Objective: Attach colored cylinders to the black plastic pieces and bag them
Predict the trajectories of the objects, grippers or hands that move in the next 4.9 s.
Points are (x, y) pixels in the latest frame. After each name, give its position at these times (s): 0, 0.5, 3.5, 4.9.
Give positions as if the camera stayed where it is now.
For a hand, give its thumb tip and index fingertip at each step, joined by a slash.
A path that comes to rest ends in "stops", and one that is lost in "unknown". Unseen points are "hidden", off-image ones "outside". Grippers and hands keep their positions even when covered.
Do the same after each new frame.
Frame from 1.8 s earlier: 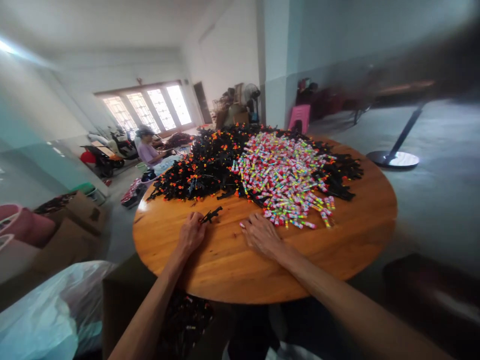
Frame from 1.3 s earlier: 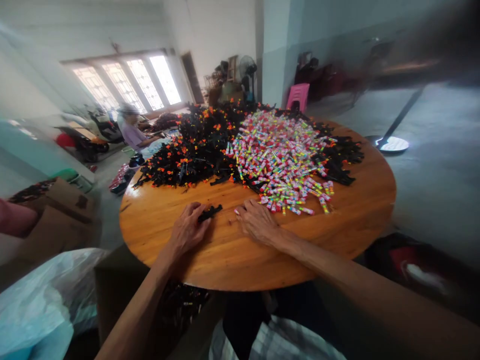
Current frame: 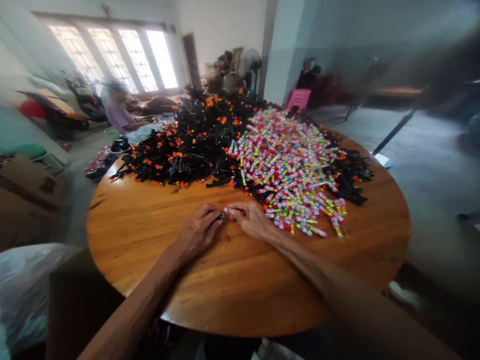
left hand: (219, 220)/(224, 217) (220, 221)/(225, 217) (223, 227)/(226, 225) (225, 232)/(230, 226)

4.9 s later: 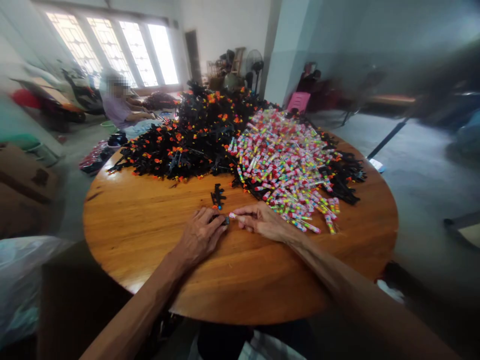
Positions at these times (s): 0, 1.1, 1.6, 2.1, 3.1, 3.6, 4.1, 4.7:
black plastic toy gun piece: (222, 220) (225, 228) (170, 229) hidden hidden hidden hidden hidden
colored cylinder: (235, 216) (236, 226) (194, 212) hidden hidden hidden hidden hidden
black plastic toy gun piece: (217, 196) (217, 196) (217, 196) (217, 196) (213, 197) (227, 220) (227, 218) (229, 222)
left hand: (222, 227)/(227, 222) (222, 231)/(230, 227) (180, 230)/(184, 224) unknown
right hand: (237, 221)/(231, 225) (237, 223)/(235, 231) (250, 218)/(249, 219) (263, 214)/(258, 214) (243, 233)/(234, 225) (248, 225)/(241, 220) (242, 220)/(237, 224) (240, 222)/(233, 222)

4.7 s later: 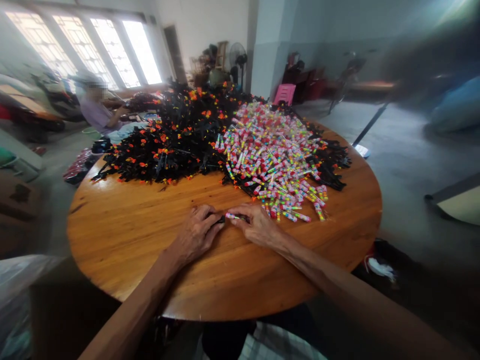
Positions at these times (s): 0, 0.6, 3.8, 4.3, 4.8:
bunch of black plastic pieces: (127, 163) (127, 163) (140, 170) (151, 188) (165, 174)
left hand: (219, 224)/(224, 220) (221, 228)/(227, 229) (149, 170)/(145, 173) (176, 184)/(173, 187) (169, 151)/(170, 154)
right hand: (232, 219)/(225, 219) (232, 224)/(225, 223) (245, 220)/(236, 212) stops

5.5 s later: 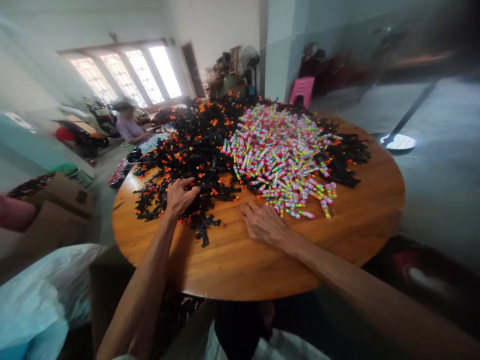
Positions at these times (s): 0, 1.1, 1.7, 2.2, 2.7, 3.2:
black plastic toy gun piece: (203, 232) (210, 226) (221, 225) (229, 232) stops
colored cylinder: hidden (244, 214) (242, 215) (241, 216) (238, 222) (237, 225)
left hand: (197, 188)/(194, 179) (209, 230)/(211, 229) (224, 224)/(220, 226) (230, 235)/(232, 231) (226, 233)/(230, 230) (228, 236)/(233, 232)
right hand: (247, 217)/(245, 213) (247, 220)/(246, 217) (244, 220)/(245, 219) (247, 220)/(246, 221) (242, 223)/(243, 231) (240, 224)/(238, 230)

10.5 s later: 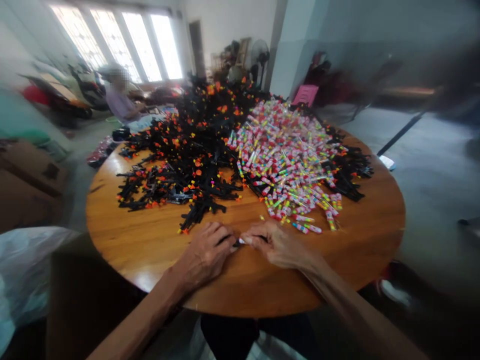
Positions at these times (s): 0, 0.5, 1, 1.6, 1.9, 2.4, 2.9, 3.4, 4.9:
black plastic toy gun piece: (234, 244) (172, 248) hidden hidden hidden hidden hidden hidden hidden
colored cylinder: (244, 241) (195, 231) hidden hidden hidden hidden hidden hidden hidden
black plastic toy gun piece: (193, 216) (193, 216) (193, 216) (207, 197) (214, 215) (229, 214) (231, 218) (232, 218) (236, 225)
colored cylinder: hidden hidden (260, 224) (254, 229) (249, 236) (247, 223) (246, 210) (243, 213) (247, 225)
left hand: (232, 244)/(239, 241) (189, 253)/(205, 244) (172, 238)/(180, 224) (210, 206)/(220, 204) (214, 223)/(227, 214) (224, 219)/(228, 215) (231, 222)/(234, 221) (233, 221)/(237, 220) (235, 228)/(237, 230)
right hand: (248, 236)/(255, 249) (270, 227)/(273, 242) (269, 235)/(261, 221) (261, 258)/(246, 239) (263, 244)/(251, 239) unknown

